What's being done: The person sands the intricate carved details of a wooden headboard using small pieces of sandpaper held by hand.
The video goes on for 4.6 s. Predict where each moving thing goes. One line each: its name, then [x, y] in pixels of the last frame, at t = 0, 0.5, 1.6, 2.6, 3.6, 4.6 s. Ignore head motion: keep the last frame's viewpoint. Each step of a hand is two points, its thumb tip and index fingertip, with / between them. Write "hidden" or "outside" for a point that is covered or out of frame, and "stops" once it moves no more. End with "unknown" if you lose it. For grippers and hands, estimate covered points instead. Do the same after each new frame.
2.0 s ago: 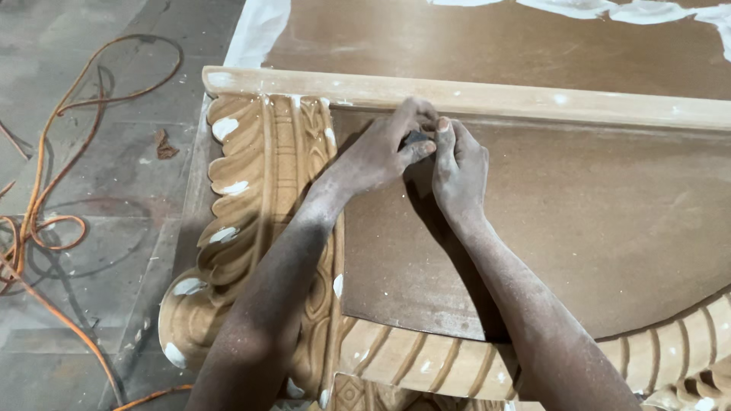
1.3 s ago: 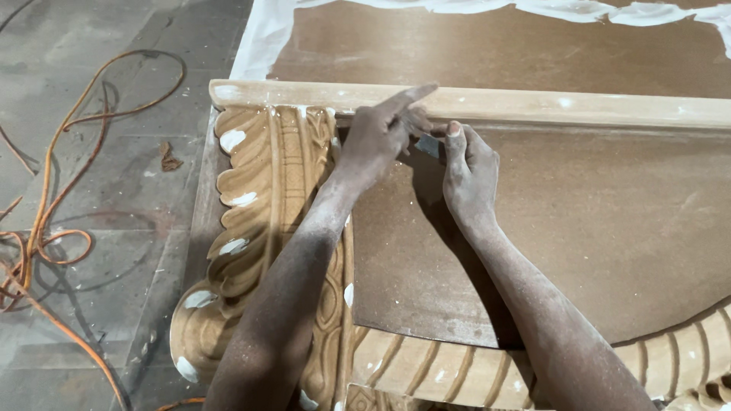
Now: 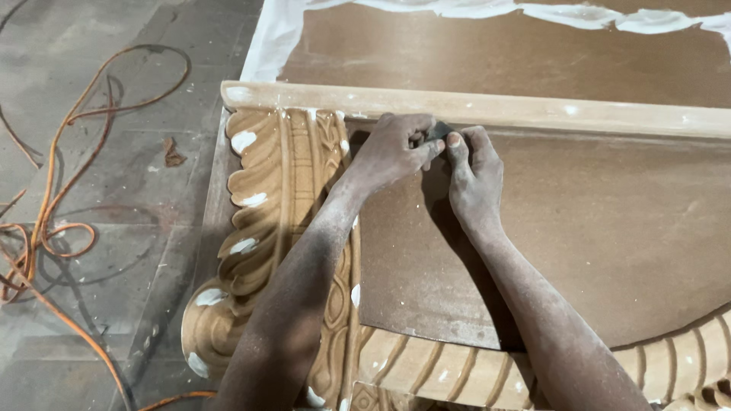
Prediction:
left hand: [443, 145]/[434, 149] [444, 137]/[439, 138] [433, 135]/[441, 119] [435, 126]/[435, 104] [436, 127]/[436, 105] [437, 131]/[434, 128]
right hand: [455, 135]/[451, 147] [457, 132]/[448, 140] [443, 136]/[457, 135] [427, 137]/[440, 106] [433, 136]/[447, 107] [430, 139]/[447, 108]

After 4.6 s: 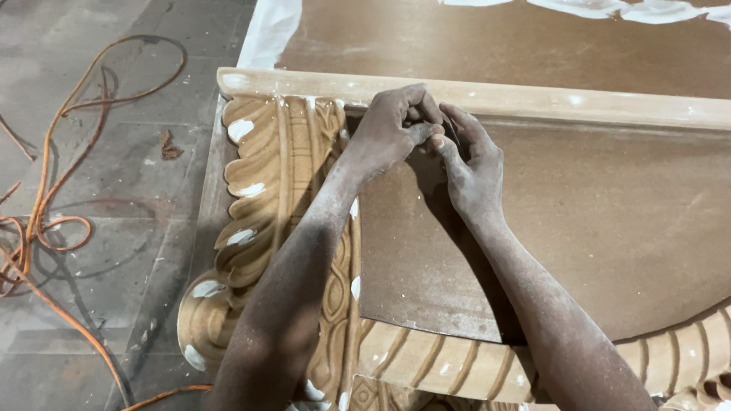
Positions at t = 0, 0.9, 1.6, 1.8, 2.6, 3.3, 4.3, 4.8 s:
left hand: [437, 127]/[435, 123] [434, 120]/[435, 115] [436, 122]/[449, 107] [435, 123]/[450, 107] [438, 121]/[452, 88] [444, 124]/[446, 109] [438, 125]/[434, 124] [437, 122]/[434, 120]
right hand: [432, 135]/[448, 103] [433, 125]/[437, 144] [435, 125]/[440, 125] [435, 126]/[440, 125] [435, 129]/[435, 123] [443, 125]/[438, 124] [432, 133]/[432, 134] [436, 131]/[439, 121]

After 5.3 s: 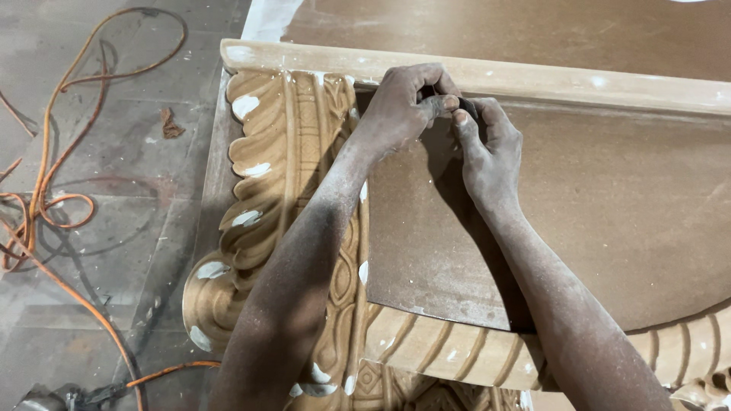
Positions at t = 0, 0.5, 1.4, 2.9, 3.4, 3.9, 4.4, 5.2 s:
right hand: [457, 109]/[456, 111] [456, 106]/[454, 111] [451, 109]/[451, 109] [454, 110]/[452, 111] [449, 108]/[451, 109] [446, 111]/[450, 107] stops

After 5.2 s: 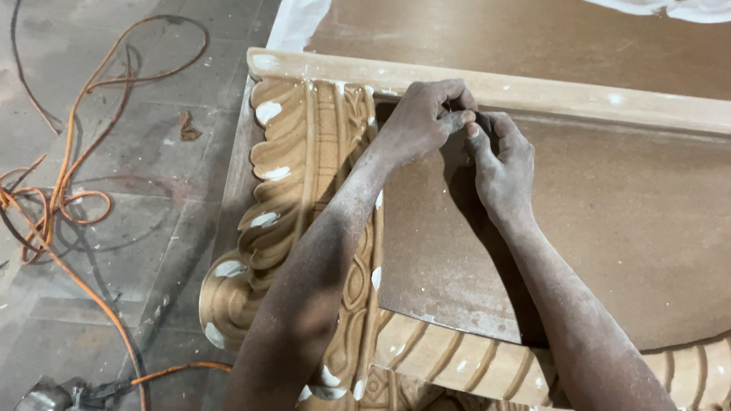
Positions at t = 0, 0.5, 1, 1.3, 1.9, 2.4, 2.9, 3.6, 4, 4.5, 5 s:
small dark sandpaper piece: [482, 121] [481, 121] [482, 120] [481, 121] [477, 119] [475, 119] [475, 120] [474, 117] [475, 116] [482, 109] [522, 107]
left hand: [472, 116]/[468, 116] [472, 117]/[465, 119] [472, 116]/[465, 118] [471, 117]/[464, 117] [467, 116]/[461, 117] [464, 115]/[457, 117] [465, 118]/[458, 119] [465, 113]/[456, 116] [464, 111]/[457, 115] [470, 107]/[453, 118] [468, 123]/[447, 120]
right hand: [468, 123]/[469, 124] [468, 122]/[468, 123] [469, 123]/[468, 124] [466, 123]/[470, 119] [462, 122]/[463, 123] [464, 123]/[463, 118] [461, 123]/[464, 121] [459, 120]/[461, 116] [461, 118]/[462, 117] [473, 114]/[466, 114] [527, 118]/[508, 118]

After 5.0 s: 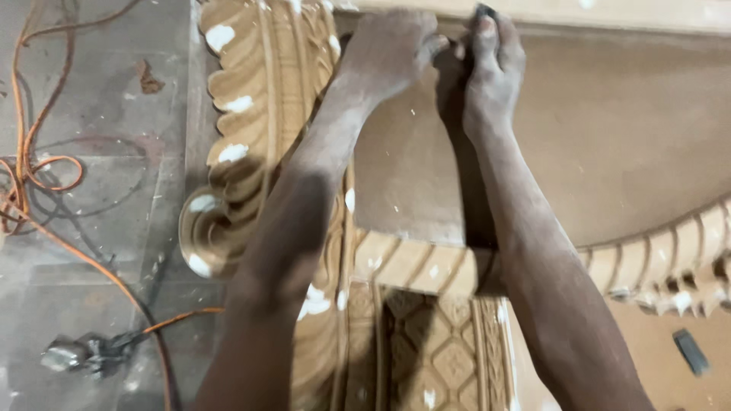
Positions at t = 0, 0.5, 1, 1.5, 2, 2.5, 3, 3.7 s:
small dark sandpaper piece: [484, 14] [460, 116] [471, 378] outside [447, 387] [439, 389] [438, 407] [441, 410]
left hand: [439, 42]/[420, 42] [428, 155]/[431, 107] outside unknown
right hand: [488, 23]/[472, 27] [467, 118]/[452, 132] [466, 386]/[464, 367] outside/[435, 399] [440, 396]/[450, 380] [430, 397]/[440, 380] outside/[439, 398] outside/[442, 396]

